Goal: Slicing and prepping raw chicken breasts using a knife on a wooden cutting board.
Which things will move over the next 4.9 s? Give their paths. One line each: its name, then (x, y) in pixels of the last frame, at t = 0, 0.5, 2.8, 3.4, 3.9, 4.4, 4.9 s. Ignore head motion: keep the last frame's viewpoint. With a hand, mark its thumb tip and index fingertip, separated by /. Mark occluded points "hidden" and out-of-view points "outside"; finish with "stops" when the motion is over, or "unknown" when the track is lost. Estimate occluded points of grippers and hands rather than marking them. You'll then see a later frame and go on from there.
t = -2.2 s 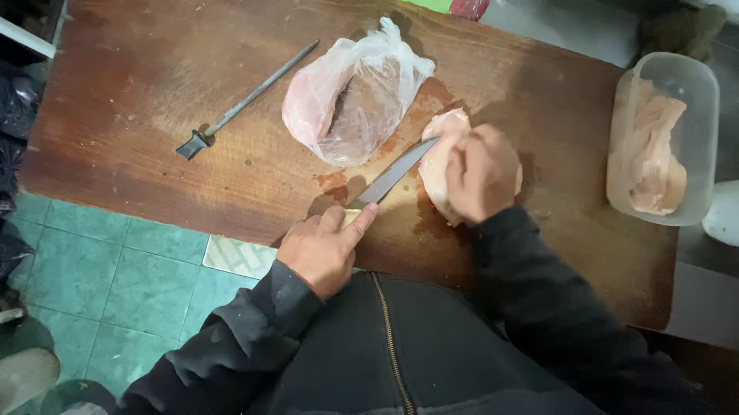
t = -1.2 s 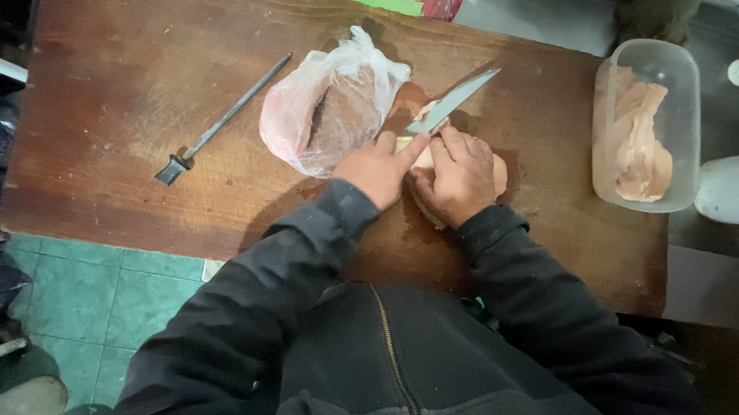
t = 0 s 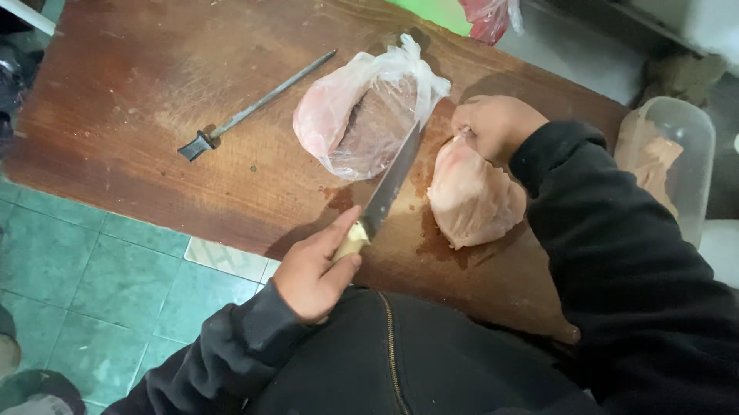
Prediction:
kitchen knife with cream handle: (376, 211) (426, 208) (423, 175) (356, 205) (353, 188) (417, 154) (422, 168)
raw chicken breast: (473, 194) (484, 194) (484, 197) (468, 188) (452, 186) (447, 193) (447, 192)
left hand: (353, 257)/(353, 203) (408, 238)/(408, 196) (400, 210)/(426, 191) (334, 249)/(337, 195) (323, 221)/(336, 174) (393, 187)/(403, 143) (393, 208)/(403, 164)
right hand: (468, 140)/(461, 133) (473, 131)/(469, 125) (705, 384)/outside (451, 229)/(477, 185) (391, 270)/(416, 237) (458, 170)/(465, 155) (450, 163)/(453, 157)

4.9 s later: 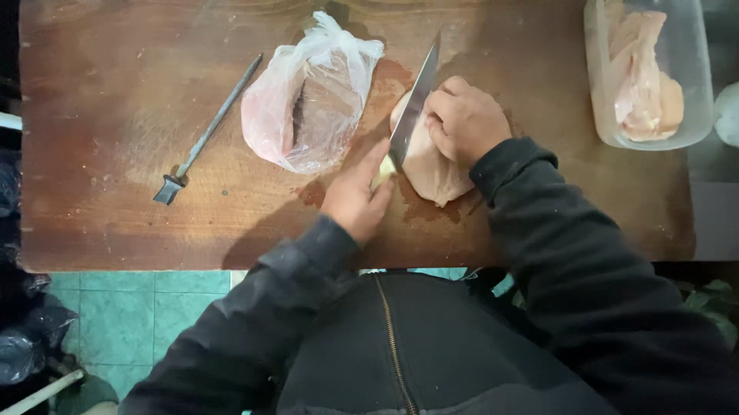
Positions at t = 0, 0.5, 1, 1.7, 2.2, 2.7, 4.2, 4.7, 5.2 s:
kitchen knife with cream handle: (403, 134) (407, 123) (389, 186) (402, 144) (401, 153) (335, 244) (369, 212) (416, 184) (367, 257)
left hand: (389, 183)/(383, 137) (397, 173)/(390, 130) (377, 224)/(371, 179) (383, 187)/(381, 141) (386, 197)/(385, 154) (321, 285)/(330, 237) (352, 267)/(359, 220) (404, 215)/(404, 170) (352, 291)/(360, 242)
right hand: (428, 119)/(430, 112) (427, 134)/(425, 121) (428, 130)/(424, 124) (436, 132)/(432, 124) (432, 131)/(432, 125) (440, 131)/(438, 126) (472, 133)/(469, 128) (463, 121)/(463, 114) (486, 134)/(484, 129)

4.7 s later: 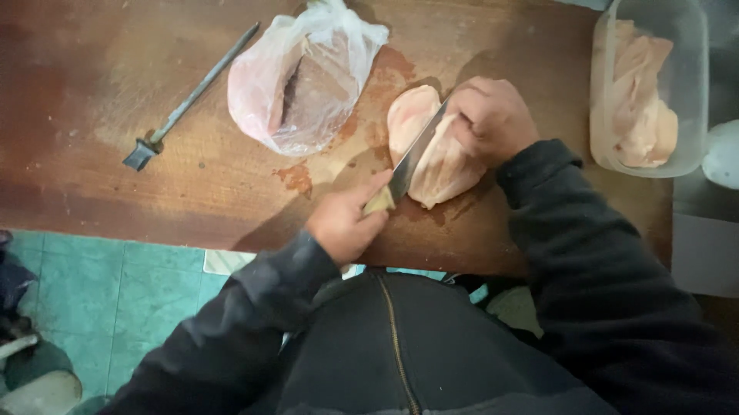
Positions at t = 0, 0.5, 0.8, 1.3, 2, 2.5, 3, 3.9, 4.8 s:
kitchen knife with cream handle: (403, 175) (345, 243) (402, 163) (414, 153) (320, 249) (347, 237) (355, 242) (348, 244) (234, 224)
raw chicken breast: (435, 148) (429, 146) (431, 147) (426, 142) (430, 133) (432, 125) (432, 125) (425, 131) (421, 110)
thin raw chicken fillet: hidden hidden hidden hidden hidden (489, 110) (594, 127) (623, 66) (623, 66)
left hand: (388, 205)/(392, 160) (325, 275)/(340, 227) (384, 203)/(387, 159) (395, 194)/(398, 153) (297, 293)/(304, 249) (320, 279)/(327, 236) (330, 287)/(336, 242) (328, 304)/(323, 253) (194, 284)/(207, 230)
right hand: (457, 117)/(457, 111) (477, 134)/(476, 128) (478, 131)/(478, 124) (456, 109)/(454, 102) (423, 193)/(429, 166) (518, 120)/(512, 112) (655, 112)/(654, 93) (447, 105)/(439, 76) (438, 109)/(441, 76)

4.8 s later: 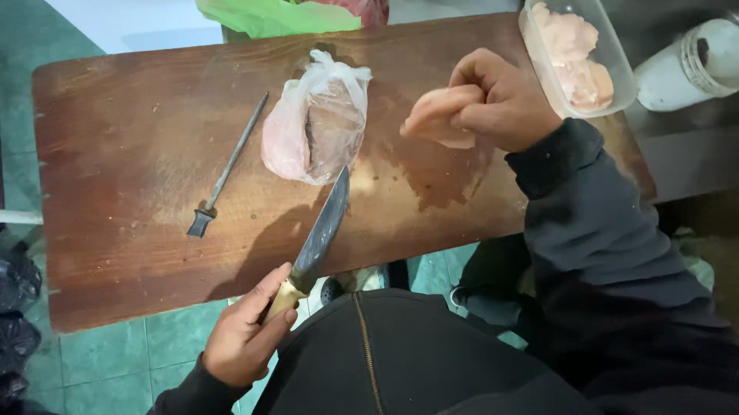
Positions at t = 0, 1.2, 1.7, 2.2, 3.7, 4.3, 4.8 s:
kitchen knife with cream handle: (309, 257) (406, 164) (410, 161) (405, 177) (406, 176) (417, 168) (373, 213)
raw chicken breast: (445, 116) (442, 174) (441, 173) (441, 173) (430, 174) (428, 175) (432, 180)
left hand: (291, 317)/(289, 268) (394, 203)/(389, 163) (399, 197)/(397, 158) (389, 209)/(393, 172) (391, 205)/(395, 170) (403, 200)/(406, 165) (354, 251)/(358, 211)
right hand: (458, 112)/(453, 88) (418, 157)/(455, 115) (417, 149)/(455, 112) (421, 142)/(456, 109) (440, 156)/(453, 151) (441, 152)/(454, 148) (438, 162)/(457, 145)

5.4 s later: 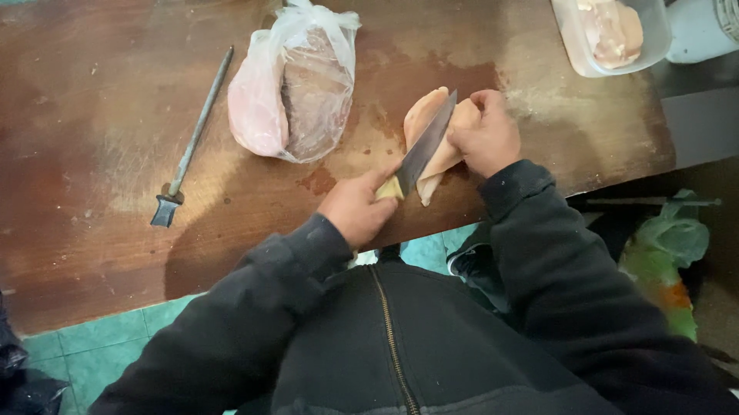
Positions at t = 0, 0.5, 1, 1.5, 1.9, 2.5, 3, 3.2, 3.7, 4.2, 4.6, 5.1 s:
kitchen knife with cream handle: (412, 165) (405, 183) (390, 192) (407, 191) (353, 214) (317, 203) (318, 212) (365, 207) (409, 162) (403, 176) (393, 201) (367, 235)
raw chicken breast: (436, 141) (437, 138) (440, 140) (445, 142) (443, 156) (434, 118) (421, 125) (429, 129) (423, 124) (422, 124) (422, 123) (414, 125)
left hand: (394, 197)/(400, 156) (385, 220)/(393, 179) (367, 235)/(370, 187) (386, 232)/(390, 186) (346, 264)/(334, 217) (305, 262)/(295, 211) (312, 265)/(303, 213) (342, 243)/(342, 194) (388, 197)/(394, 156) (390, 209)/(392, 170) (377, 233)/(381, 191) (346, 294)/(354, 235)
right hand: (454, 132)/(474, 98) (459, 131)/(473, 97) (461, 145)/(458, 133) (472, 161)/(463, 146) (433, 131)/(422, 109) (472, 147)/(478, 115) (408, 140)/(424, 81) (455, 125)/(481, 76) (426, 145)/(465, 99) (427, 139)/(464, 97) (429, 135)/(464, 93) (442, 130)/(453, 119)

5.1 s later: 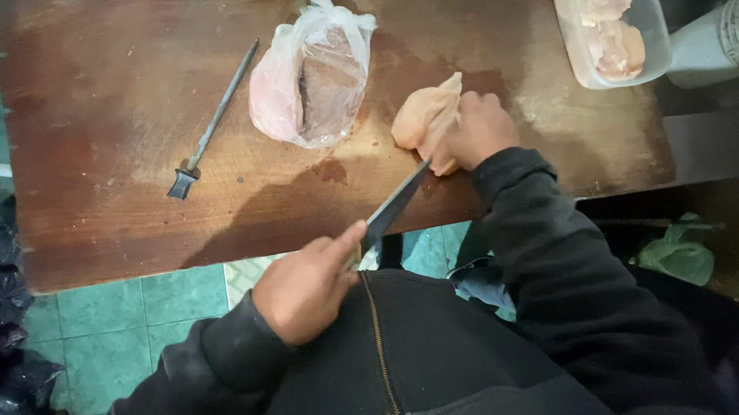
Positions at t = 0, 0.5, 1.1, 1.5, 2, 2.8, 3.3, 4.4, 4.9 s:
kitchen knife with cream handle: (380, 221) (429, 171) (430, 183) (431, 198) (428, 190) (383, 174) (319, 201) (380, 170) (325, 169)
raw chicken breast: (430, 122) (437, 121) (437, 124) (438, 124) (438, 126) (446, 123) (438, 139) (449, 123) (452, 122)
left hand: (355, 277)/(366, 220) (414, 204)/(418, 160) (411, 218)/(420, 175) (410, 232)/(420, 187) (410, 225)/(417, 180) (372, 224)/(370, 173) (321, 251)/(305, 200) (371, 228)/(368, 175) (337, 230)/(311, 180)
right hand: (456, 129)/(467, 119) (469, 142)/(474, 139) (469, 138)/(472, 139) (472, 141)/(473, 136) (481, 148)/(479, 132) (438, 146)/(457, 95) (399, 122)/(417, 57) (433, 192)/(428, 156) (382, 108)/(396, 36)

